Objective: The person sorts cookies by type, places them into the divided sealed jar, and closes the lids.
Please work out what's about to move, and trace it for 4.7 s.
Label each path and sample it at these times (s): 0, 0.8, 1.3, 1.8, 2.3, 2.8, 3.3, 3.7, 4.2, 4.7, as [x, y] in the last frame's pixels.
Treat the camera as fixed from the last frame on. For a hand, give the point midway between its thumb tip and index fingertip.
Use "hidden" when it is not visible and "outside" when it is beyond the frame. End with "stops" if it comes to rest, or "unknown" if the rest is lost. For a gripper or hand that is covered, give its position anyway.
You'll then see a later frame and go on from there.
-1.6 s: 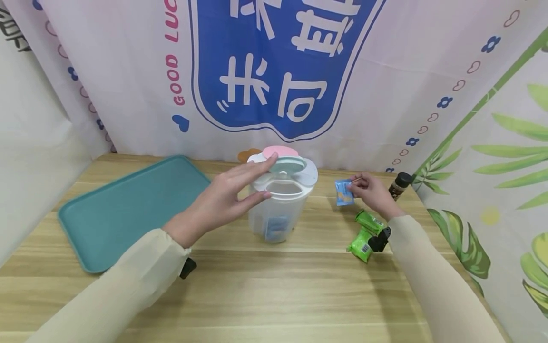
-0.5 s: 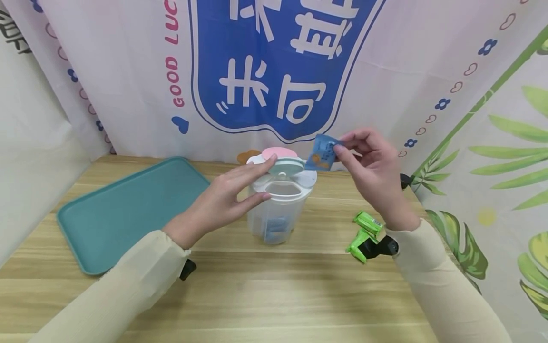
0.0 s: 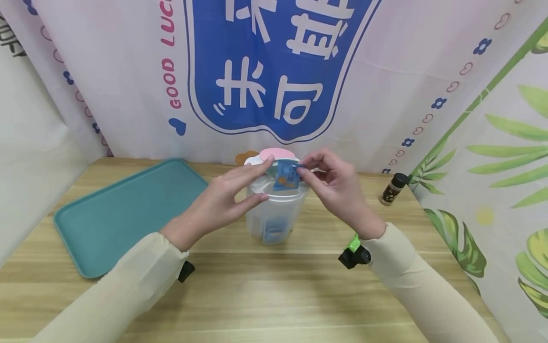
blue cookie packet: [287, 175] [279, 200] [280, 210] stops
left hand: [262, 180] [262, 180] [262, 180] [262, 181] [263, 179] [263, 168] [264, 171] [264, 181] [265, 187] [264, 188]
right hand: [294, 169] [282, 190] [282, 191] [297, 162] [285, 164] [286, 168] [286, 173] [286, 184] [286, 194] [285, 197]

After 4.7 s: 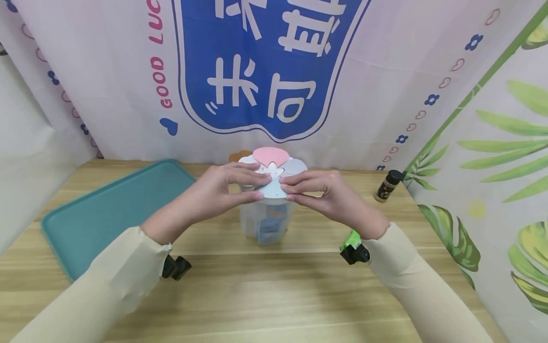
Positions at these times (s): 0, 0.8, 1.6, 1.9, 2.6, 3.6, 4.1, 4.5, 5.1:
left hand: [258, 189] [242, 164] [230, 214] unknown
right hand: [279, 197] [308, 155] [289, 174] [288, 175] [295, 192] [296, 223] [297, 221] [313, 192] [281, 190]

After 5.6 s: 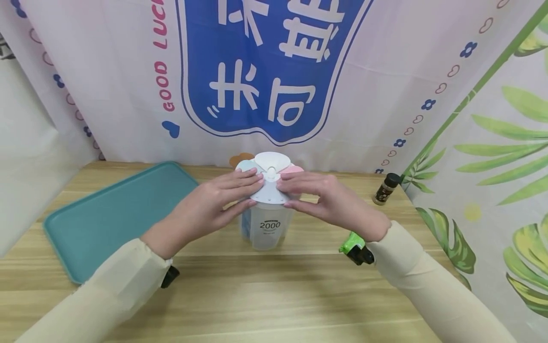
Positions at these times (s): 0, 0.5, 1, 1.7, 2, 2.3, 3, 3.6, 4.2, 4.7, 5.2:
left hand: [252, 197] [250, 196] [250, 194] [251, 185] stops
right hand: [274, 199] [278, 200] [280, 196] [280, 181] [280, 178] [281, 172] [282, 170] [300, 171] [332, 196] [346, 215] [347, 215]

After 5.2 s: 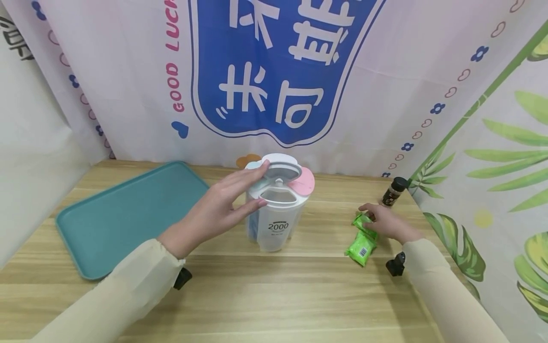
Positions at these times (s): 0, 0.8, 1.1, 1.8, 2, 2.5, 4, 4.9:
green cookie packet: [365, 225] [367, 224] [367, 219] [355, 199] [351, 191] [339, 173] [278, 207] [273, 237]
right hand: [353, 218] [355, 216] [354, 211] [347, 191] [344, 184] [338, 165] [282, 200] [280, 200]

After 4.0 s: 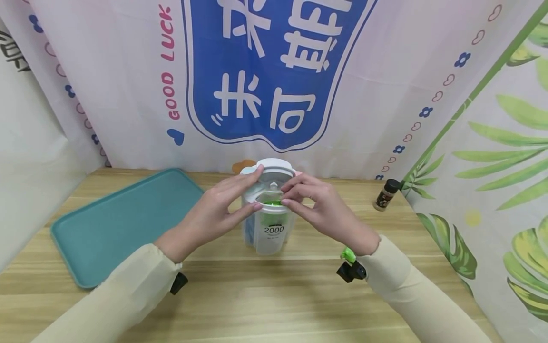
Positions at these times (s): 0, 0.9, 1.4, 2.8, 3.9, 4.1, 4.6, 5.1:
green cookie packet: [273, 211] [269, 241] stops
green cookie packet: [349, 254] [349, 254] [349, 254] [357, 249] [350, 220] [345, 210] [331, 189] [299, 176]
right hand: [277, 204] [275, 204] [310, 189] [350, 246] [345, 213] [341, 205] [329, 184] [304, 176]

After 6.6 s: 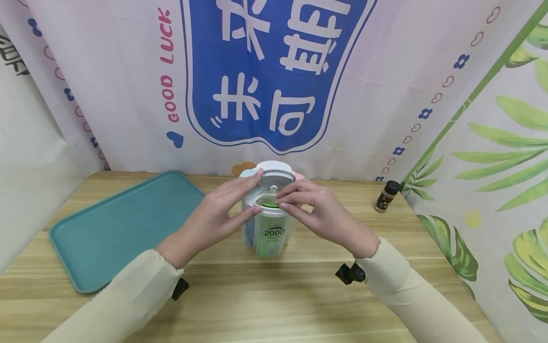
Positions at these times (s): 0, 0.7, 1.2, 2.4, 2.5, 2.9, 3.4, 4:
green cookie packet: [271, 212] [273, 232] stops
right hand: [273, 208] [281, 198] [290, 174] [283, 184] [283, 186] [283, 195] [283, 205] [283, 209]

